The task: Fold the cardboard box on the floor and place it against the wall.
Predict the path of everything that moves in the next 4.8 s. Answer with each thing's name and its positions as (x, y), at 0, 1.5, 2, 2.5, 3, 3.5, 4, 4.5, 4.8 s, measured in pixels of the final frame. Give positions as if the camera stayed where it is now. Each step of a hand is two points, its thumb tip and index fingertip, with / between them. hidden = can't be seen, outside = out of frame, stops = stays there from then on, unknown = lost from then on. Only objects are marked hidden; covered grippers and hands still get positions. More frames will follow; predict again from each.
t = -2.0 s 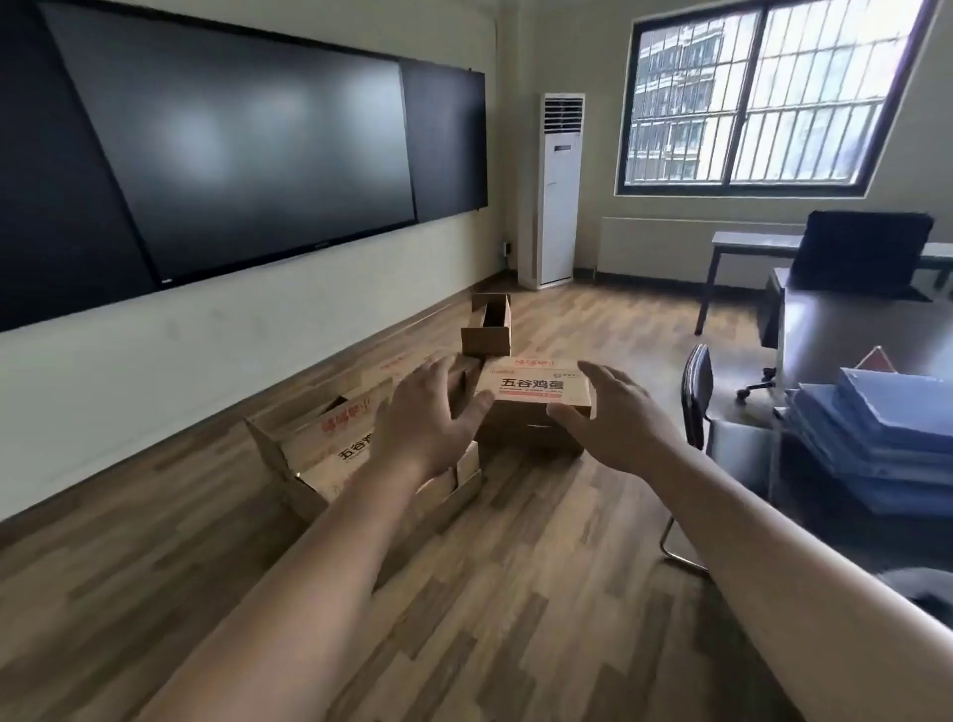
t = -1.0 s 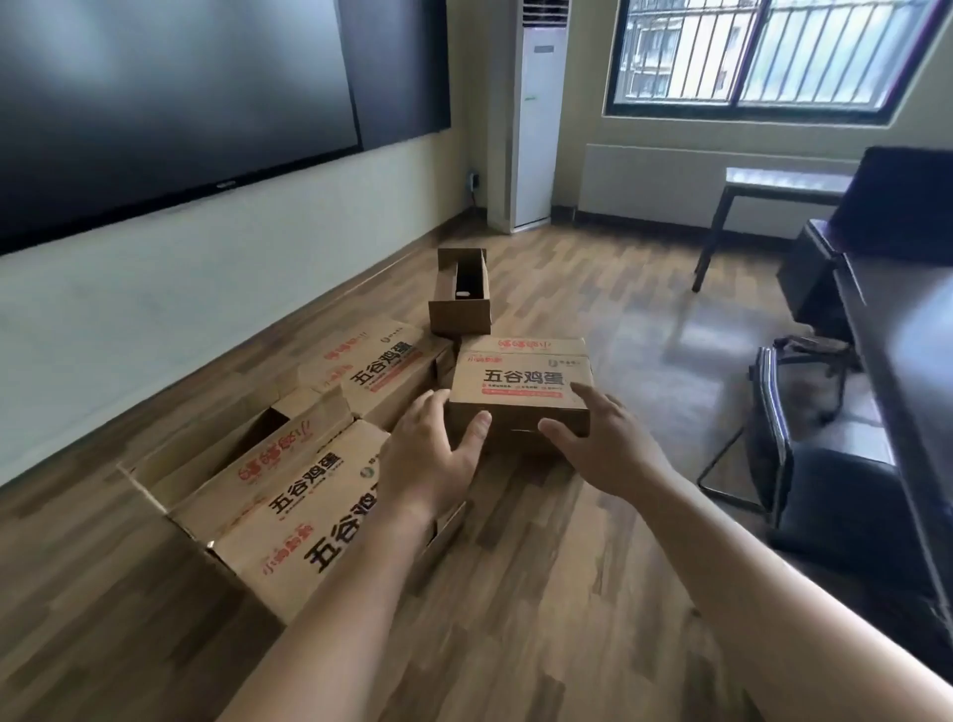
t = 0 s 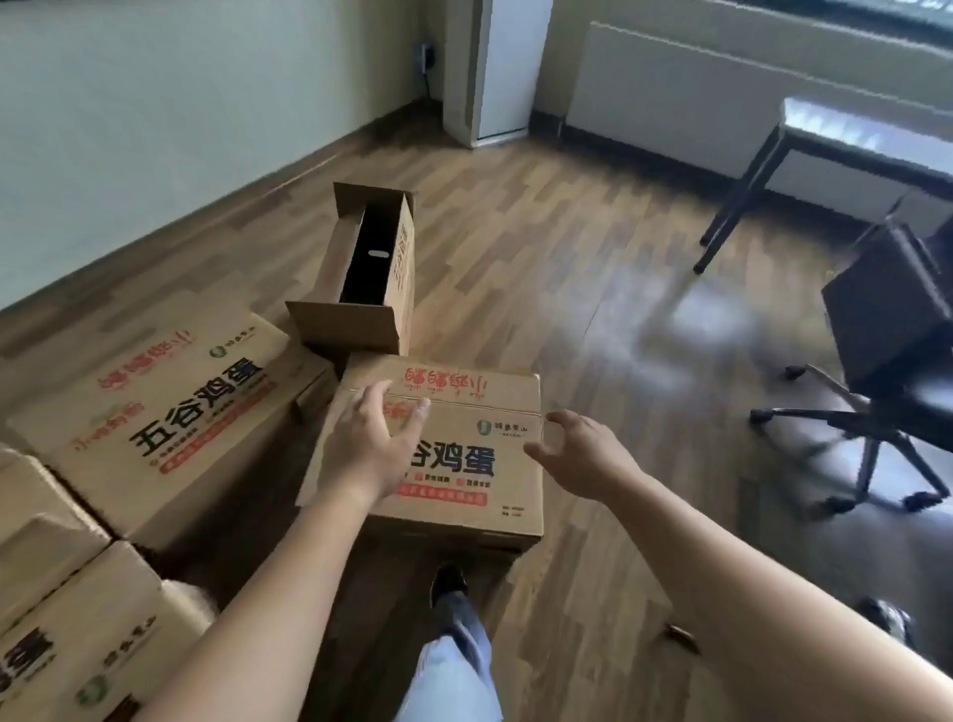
printed brown cardboard box: (439, 454) (476, 425) (543, 343) (590, 202) (563, 89) (528, 1) outside (454, 44) (439, 63)
left hand: (423, 395)/(387, 374) (461, 344)/(462, 346) (564, 279)/(555, 286) (622, 149)/(614, 155) (574, 45)/(571, 49) outside outside (434, 16)/(429, 20) (422, 42)/(415, 44)
right hand: (523, 442)/(547, 412) (496, 359)/(500, 355) (604, 271)/(595, 274) (609, 151)/(609, 159) (586, 44)/(591, 37) (554, 28)/(570, 20) outside (478, 8)/(474, 9) (458, 24)/(453, 24)

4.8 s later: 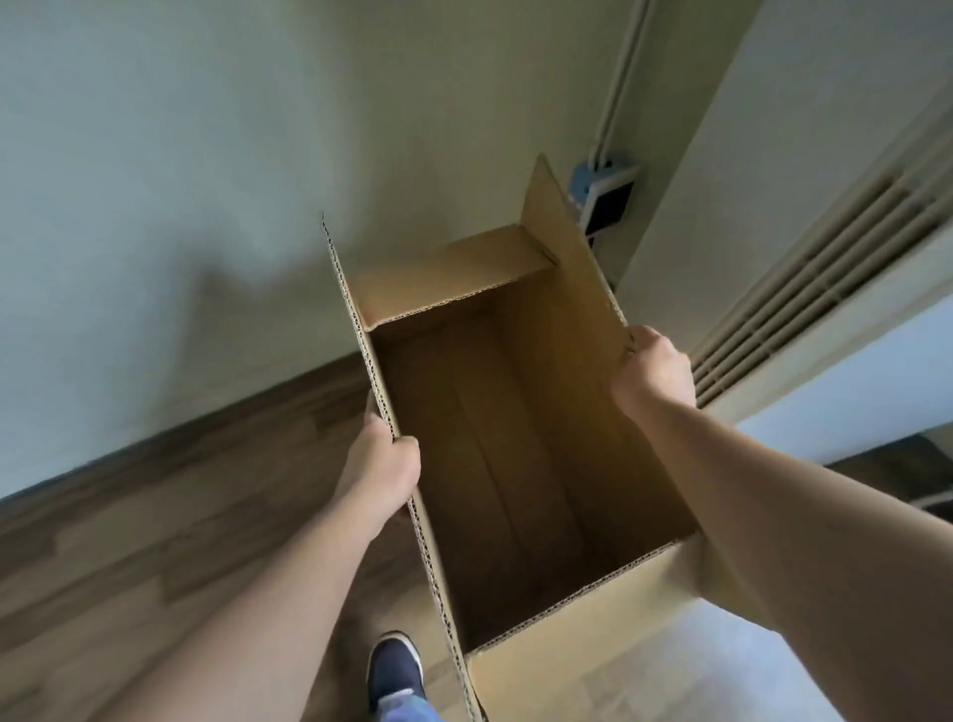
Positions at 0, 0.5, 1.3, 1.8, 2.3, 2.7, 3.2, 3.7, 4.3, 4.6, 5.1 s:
printed brown cardboard box: (506, 439) (491, 372) (507, 350) (519, 349) (531, 346) (522, 329) (526, 352) (519, 379) (511, 390) stops
left hand: (396, 447)/(386, 414) (432, 383)/(421, 351) (444, 366)/(432, 339) (450, 351)/(415, 317) (477, 287)/(448, 263) (461, 287)/(429, 271) (506, 339)/(477, 307) (498, 374)/(486, 326) (485, 341)/(475, 292) (370, 283)/(329, 240) unknown
right hand: (639, 362)/(622, 333) (576, 325)/(578, 284) (576, 301)/(562, 276) (542, 388)/(550, 396) (529, 398)/(534, 387) (455, 307)/(456, 289) (524, 269)/(527, 257) (501, 390)/(512, 343) (499, 331)/(512, 297) (410, 277)/(413, 237) unknown

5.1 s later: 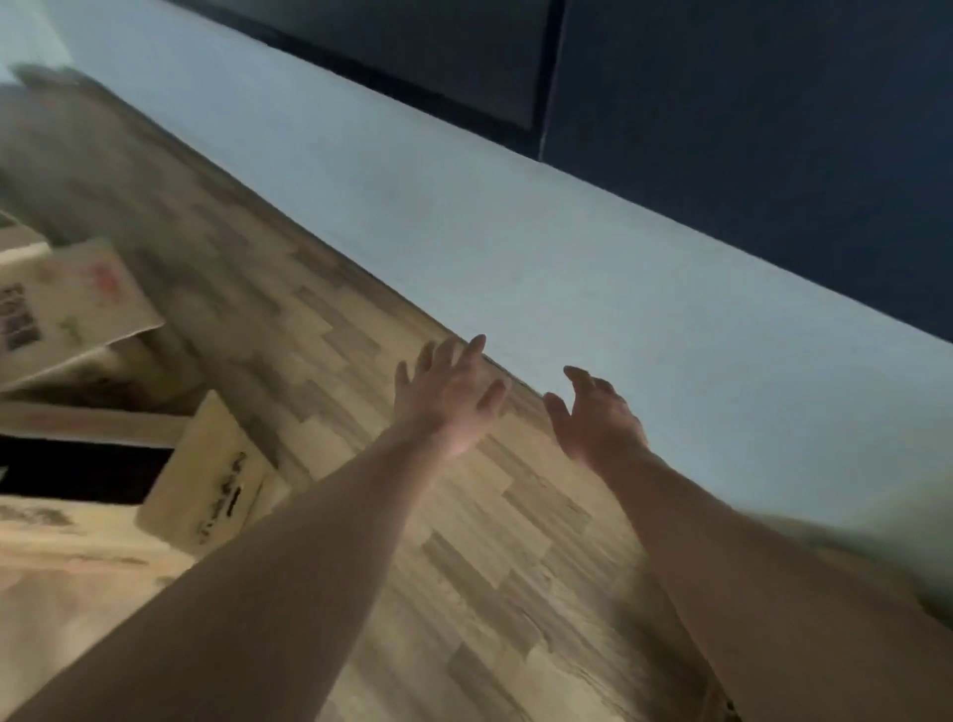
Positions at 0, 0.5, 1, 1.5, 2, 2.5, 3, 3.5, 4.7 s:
printed brown cardboard box: (119, 484) (119, 484) (110, 494) (146, 516) (193, 484) (377, 458) (567, 547) (660, 621) (648, 642)
left hand: (505, 374)/(477, 327) outside outside outside (63, 456)/(47, 457) (293, 436)/(278, 414) (533, 529)/(531, 508) (669, 558)/(669, 556) (705, 632)/(733, 620)
right hand: (552, 394)/(570, 367) outside (20, 404)/(53, 391) (95, 444)/(94, 415) (153, 383)/(147, 376) (403, 411)/(400, 391) (664, 575)/(669, 544) (790, 685)/(813, 665) (704, 657)/(725, 643)

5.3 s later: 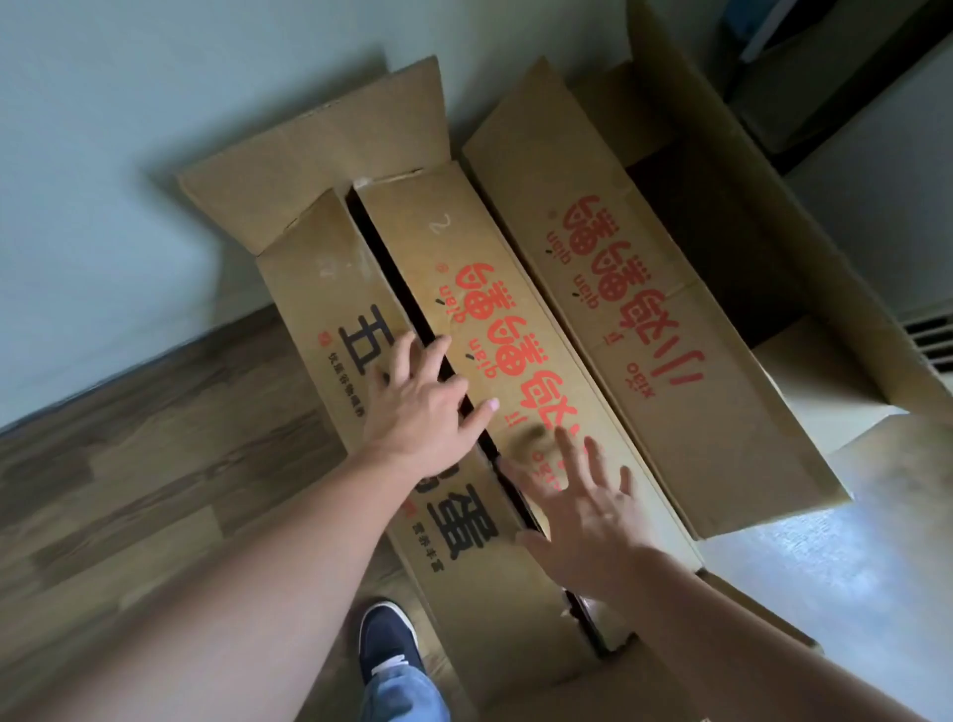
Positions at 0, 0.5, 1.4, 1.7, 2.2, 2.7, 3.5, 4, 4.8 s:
printed brown cardboard box: (462, 409) (467, 443) (505, 454) (495, 416) (465, 397) (436, 420) (444, 400) (471, 439) (470, 456)
left hand: (494, 399)/(455, 412) (386, 442)/(382, 410) outside/(505, 676) (492, 612)/(464, 544) (461, 582)/(411, 500) (443, 576)/(407, 469) (445, 563)/(415, 449) (391, 420)/(361, 373) (377, 418)/(328, 356)
right hand: (514, 528)/(503, 459) (622, 532)/(613, 499) (714, 700)/(689, 560) (615, 524)/(641, 481) (479, 406)/(486, 334) (296, 198)/(295, 105) (373, 151)/(383, 72) (449, 329)/(463, 281) (632, 664)/(580, 548)

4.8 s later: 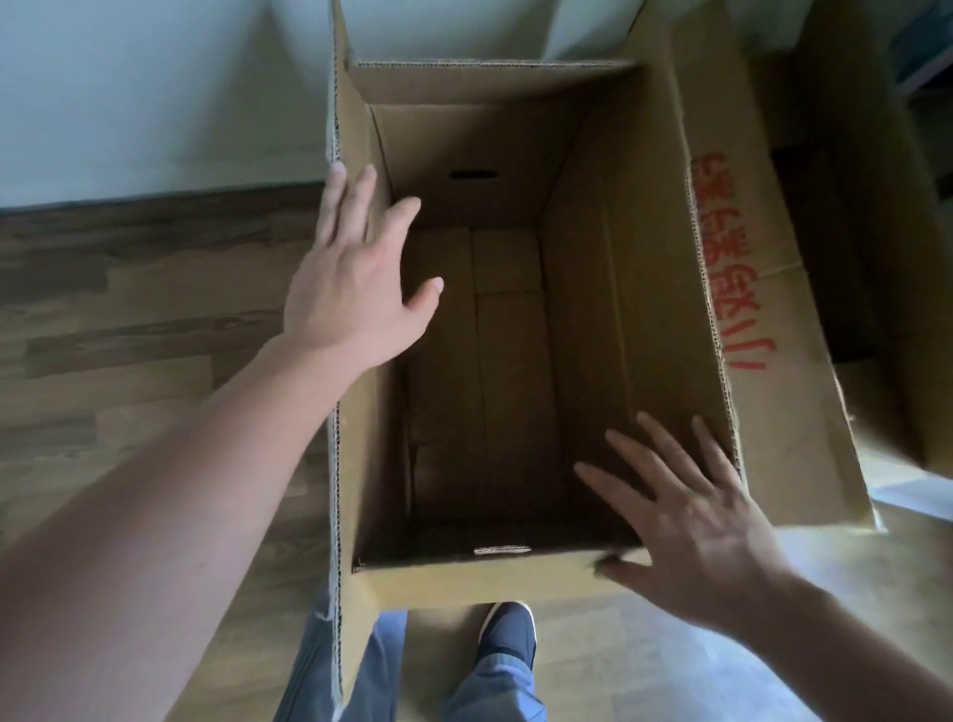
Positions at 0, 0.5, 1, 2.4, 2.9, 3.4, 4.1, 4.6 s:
printed brown cardboard box: (514, 350) (498, 337) (505, 344) (492, 347) (504, 339) (503, 312) (346, 319) (346, 319)
left hand: (435, 279)/(408, 200) (431, 272)/(382, 185) (455, 136)/(416, 27) (508, 237)/(505, 207) (519, 328)/(506, 279) (535, 290)/(517, 244) unknown
right hand: (604, 603)/(585, 484) (556, 457)/(613, 340) (568, 468)/(620, 352) (472, 457)/(518, 382) (484, 429)/(506, 377) (516, 388)/(518, 326) unknown

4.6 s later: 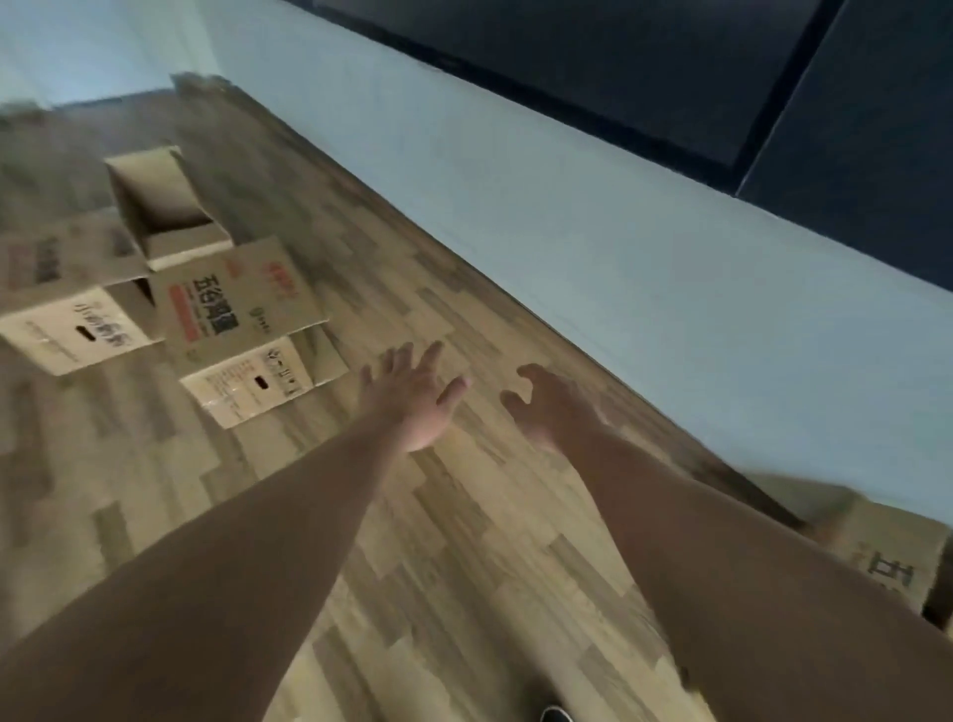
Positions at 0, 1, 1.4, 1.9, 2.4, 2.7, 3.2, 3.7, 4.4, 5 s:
printed brown cardboard box: (246, 327) (246, 327) (246, 327) (241, 332) (280, 319) (329, 294) (471, 318) (595, 427) (696, 505) (719, 537)
left hand: (466, 372)/(436, 333) (126, 216)/(110, 218) (194, 252)/(180, 251) (206, 317)/(167, 326) (236, 324)/(207, 334) (287, 261)/(288, 281) (450, 271)/(454, 277) (561, 347)/(571, 343) (668, 423)/(688, 411) (702, 474)/(716, 450)
right hand: (498, 390)/(516, 368) (200, 219)/(219, 224) (241, 251)/(256, 252) (283, 292)/(300, 296) (289, 255)/(295, 259) (320, 238)/(327, 244) (429, 286)/(427, 292) (637, 450)/(663, 466) (793, 563)/(803, 577) (851, 591)/(854, 596)

